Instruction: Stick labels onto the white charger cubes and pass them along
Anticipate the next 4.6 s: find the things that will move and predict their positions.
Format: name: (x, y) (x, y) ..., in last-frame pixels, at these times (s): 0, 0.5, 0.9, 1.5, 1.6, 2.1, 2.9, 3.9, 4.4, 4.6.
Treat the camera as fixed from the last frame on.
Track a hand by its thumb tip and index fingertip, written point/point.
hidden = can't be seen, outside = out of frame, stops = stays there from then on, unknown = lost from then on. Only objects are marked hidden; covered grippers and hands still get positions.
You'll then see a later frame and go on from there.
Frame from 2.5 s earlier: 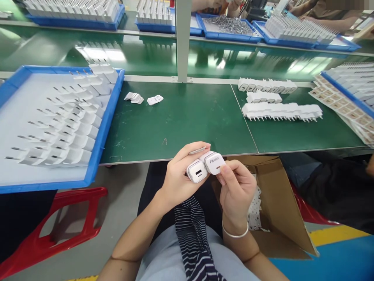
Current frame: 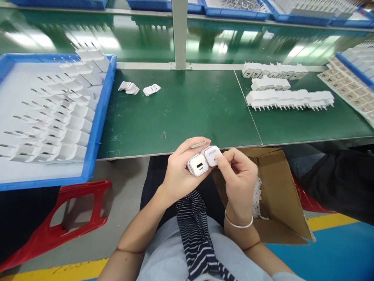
pair of white charger cubes: (205, 161) (201, 162) (187, 166) (187, 170) (191, 174) (196, 175) (195, 161) stops
small stack of white labels: (198, 144) (194, 146) (189, 148) (193, 152) (195, 151) (198, 156) (189, 148) (193, 149) (194, 149) (189, 148)
white printed label: (213, 155) (209, 157) (196, 162) (194, 167) (200, 173) (206, 172) (203, 153) (202, 157) stops
white printed label: hidden hidden hidden hidden hidden (210, 155) (201, 169) (194, 171) (192, 169) (188, 168)
left hand: (215, 164)/(214, 148) (215, 167)/(213, 150) (206, 183)/(207, 162) (196, 190)/(207, 168) (205, 196)/(212, 167) (214, 197)/(215, 165) (204, 164)/(202, 148) (202, 166)/(203, 152) (202, 165)/(204, 151) (206, 167)/(203, 150)
right hand: (217, 155)/(224, 172) (210, 158)/(226, 177) (219, 153)/(216, 168) (201, 155)/(199, 161) (204, 157)/(202, 166) (213, 160)/(203, 160) (206, 171)/(202, 182) (197, 170)/(199, 186) (195, 169)/(203, 187) (196, 170)/(203, 189)

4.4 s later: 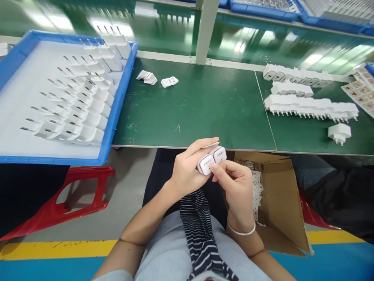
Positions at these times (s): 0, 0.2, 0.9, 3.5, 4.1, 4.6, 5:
pair of white charger cubes: (340, 133) (340, 133) (340, 133) (357, 129) outside outside (332, 142)
small stack of white labels: (210, 144) (206, 143) (206, 143) hidden hidden hidden (251, 128)
left hand: (216, 162)/(222, 147) (220, 164)/(221, 147) (223, 168)/(223, 148) unknown
right hand: (210, 164)/(215, 183) (211, 166)/(215, 185) (213, 170)/(217, 191) (350, 125)/(358, 127) outside outside (253, 153)/(355, 143)

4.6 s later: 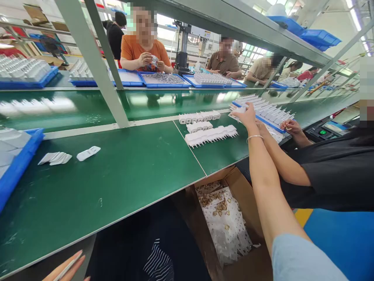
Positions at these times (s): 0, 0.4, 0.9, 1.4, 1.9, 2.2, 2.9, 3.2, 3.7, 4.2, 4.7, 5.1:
pair of white charger cubes: (243, 110) (164, 214) (96, 276) outside outside (112, 257) (89, 272) outside (99, 275) (112, 275) (97, 277) (99, 278)
small stack of white labels: hidden (149, 197) (124, 211) (125, 216) (123, 211) (122, 209) (131, 217) (135, 225) (136, 226) (137, 231) (126, 226) (130, 225)
white printed label: hidden hidden hidden hidden hidden hidden hidden hidden (155, 215) (154, 221) (156, 225) (142, 239)
right hand: (234, 110)/(244, 104) (162, 217)/(203, 187) (147, 249)/(156, 220) (151, 241)/(149, 225) (143, 255)/(151, 217) (149, 238)/(163, 210) (168, 230)/(162, 215) (146, 234)/(153, 223) (160, 218)/(154, 220) (157, 222)/(159, 219) (161, 223)/(162, 233) (146, 234)/(154, 243)

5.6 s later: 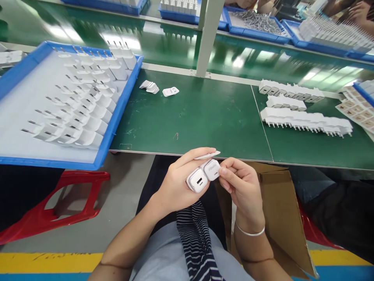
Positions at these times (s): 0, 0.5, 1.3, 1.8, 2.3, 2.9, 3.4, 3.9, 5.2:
pair of white charger cubes: (204, 176) (203, 178) (192, 168) (194, 169) (199, 170) (200, 171) (202, 174) (200, 171) hidden
small stack of white labels: (207, 156) (208, 159) (203, 152) (201, 154) (201, 152) (202, 154) (206, 157) (203, 153) hidden
white printed label: (212, 169) (211, 172) (201, 165) (202, 167) (207, 163) (208, 165) (209, 167) (207, 167) hidden
white printed label: hidden hidden hidden (217, 154) (199, 177) (199, 177) (200, 179) (192, 173) hidden
left hand: (209, 177)/(218, 161) (206, 179)/(216, 168) (207, 187)/(212, 161) (210, 186)/(211, 162) (212, 176)/(213, 154) (208, 174)/(214, 157) (207, 175)/(216, 163) (214, 179)/(216, 160) unknown
right hand: (218, 168)/(222, 177) (215, 169)/(220, 177) (217, 165)/(218, 166) (221, 158)/(221, 165) (205, 178)/(206, 190) (204, 177)/(207, 190) (204, 177)/(211, 193) (207, 182)/(214, 197) (204, 161)/(196, 155)

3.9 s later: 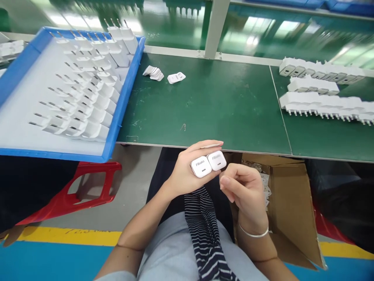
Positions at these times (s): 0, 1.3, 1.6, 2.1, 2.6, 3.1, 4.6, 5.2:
pair of white charger cubes: (289, 101) (289, 101) (289, 101) (289, 101) (289, 94) (283, 94) (218, 153) (224, 164)
small stack of white labels: (212, 145) hidden hidden hidden hidden (209, 140) (232, 135) (241, 146)
right hand: (217, 176)/(225, 192) (213, 153)/(204, 147) (203, 145)/(196, 144) (273, 139)/(258, 137) (280, 96)/(304, 97) (264, 102)/(290, 94) (266, 153)/(251, 150) (245, 151)/(240, 156)

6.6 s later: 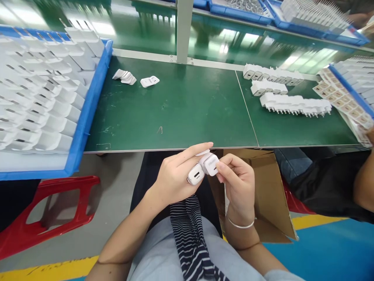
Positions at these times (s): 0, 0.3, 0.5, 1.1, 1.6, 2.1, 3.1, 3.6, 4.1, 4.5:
pair of white charger cubes: (203, 169) (202, 170) (201, 168) (192, 168) (194, 173) (201, 165) (202, 167) (203, 167) (201, 164) (200, 162)
white printed label: (212, 165) (210, 164) (209, 163) (200, 164) (202, 170) (208, 159) (208, 159) (208, 159) (206, 157) (206, 156)
white printed label: hidden hidden hidden hidden (210, 156) (197, 172) (197, 174) (199, 173) (196, 169) (194, 167)
left hand: (201, 168)/(213, 160) (201, 169)/(213, 160) (202, 169)/(212, 158) (209, 188)/(214, 165) (210, 193)/(216, 169) (203, 166)/(209, 148) (205, 168)/(211, 155) (204, 167)/(211, 156) (200, 165)/(209, 153) (201, 163)/(209, 152)
right hand: (216, 162)/(220, 176) (214, 163)/(219, 177) (212, 162)/(219, 176) (227, 160)/(215, 167) (216, 157)/(214, 164) (200, 174)/(203, 186) (202, 173)/(207, 187) (202, 171)/(208, 186) (199, 168)/(206, 183) (197, 165)/(205, 182)

